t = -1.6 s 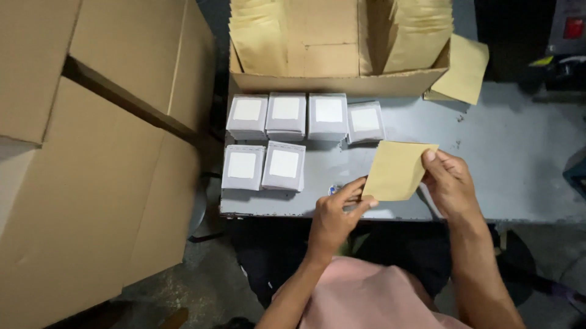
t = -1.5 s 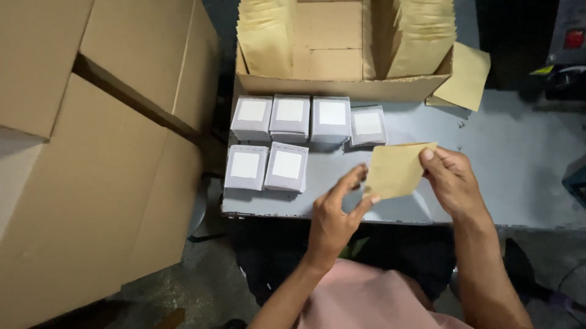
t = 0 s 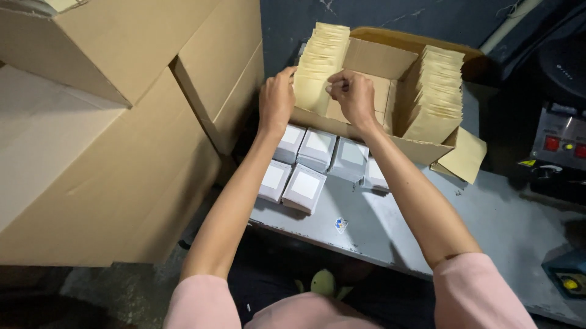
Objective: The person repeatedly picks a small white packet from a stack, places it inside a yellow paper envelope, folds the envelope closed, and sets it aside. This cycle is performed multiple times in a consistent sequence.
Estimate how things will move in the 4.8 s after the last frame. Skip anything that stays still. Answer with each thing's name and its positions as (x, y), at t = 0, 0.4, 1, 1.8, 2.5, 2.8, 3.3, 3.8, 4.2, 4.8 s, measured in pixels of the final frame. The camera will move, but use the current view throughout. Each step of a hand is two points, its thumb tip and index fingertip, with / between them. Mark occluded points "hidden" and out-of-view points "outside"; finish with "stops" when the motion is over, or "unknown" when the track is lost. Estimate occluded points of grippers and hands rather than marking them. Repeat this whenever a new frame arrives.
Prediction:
yellow paper envelope: (465, 155) (465, 155) (465, 155) (465, 155) (494, 158) (412, 207) (380, 210) (388, 223) (381, 217) (392, 216)
left hand: (287, 85)/(297, 70) (284, 89)/(292, 67) (370, 174)/(371, 160) (370, 206)/(372, 197) (369, 207)/(372, 199) (383, 201)/(372, 185) (366, 200)/(364, 201) (358, 192)/(371, 183) (373, 209)/(359, 179) (382, 208)/(365, 177)
right hand: (331, 88)/(329, 81) (327, 86)/(331, 80) (451, 121)/(450, 119) (457, 173)/(454, 155) (507, 167)/(507, 159) (439, 207)/(444, 199) (407, 206)/(409, 194) (413, 213)/(415, 217) (425, 215)/(413, 213) (405, 219)/(412, 215)

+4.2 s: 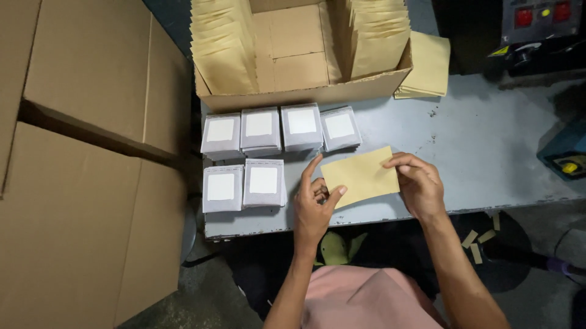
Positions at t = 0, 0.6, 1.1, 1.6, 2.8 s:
yellow paper envelope: (360, 176) (370, 173) (370, 186) (356, 175) (358, 171)
left hand: (341, 187)/(317, 158) (348, 189)/(320, 156) (354, 203)/(345, 205) (326, 181)/(324, 179) (333, 182)/(325, 176)
right hand: (402, 167)/(389, 168) (381, 179)/(388, 172) (387, 168)/(390, 173) (385, 166)/(388, 164) (383, 170)/(392, 160)

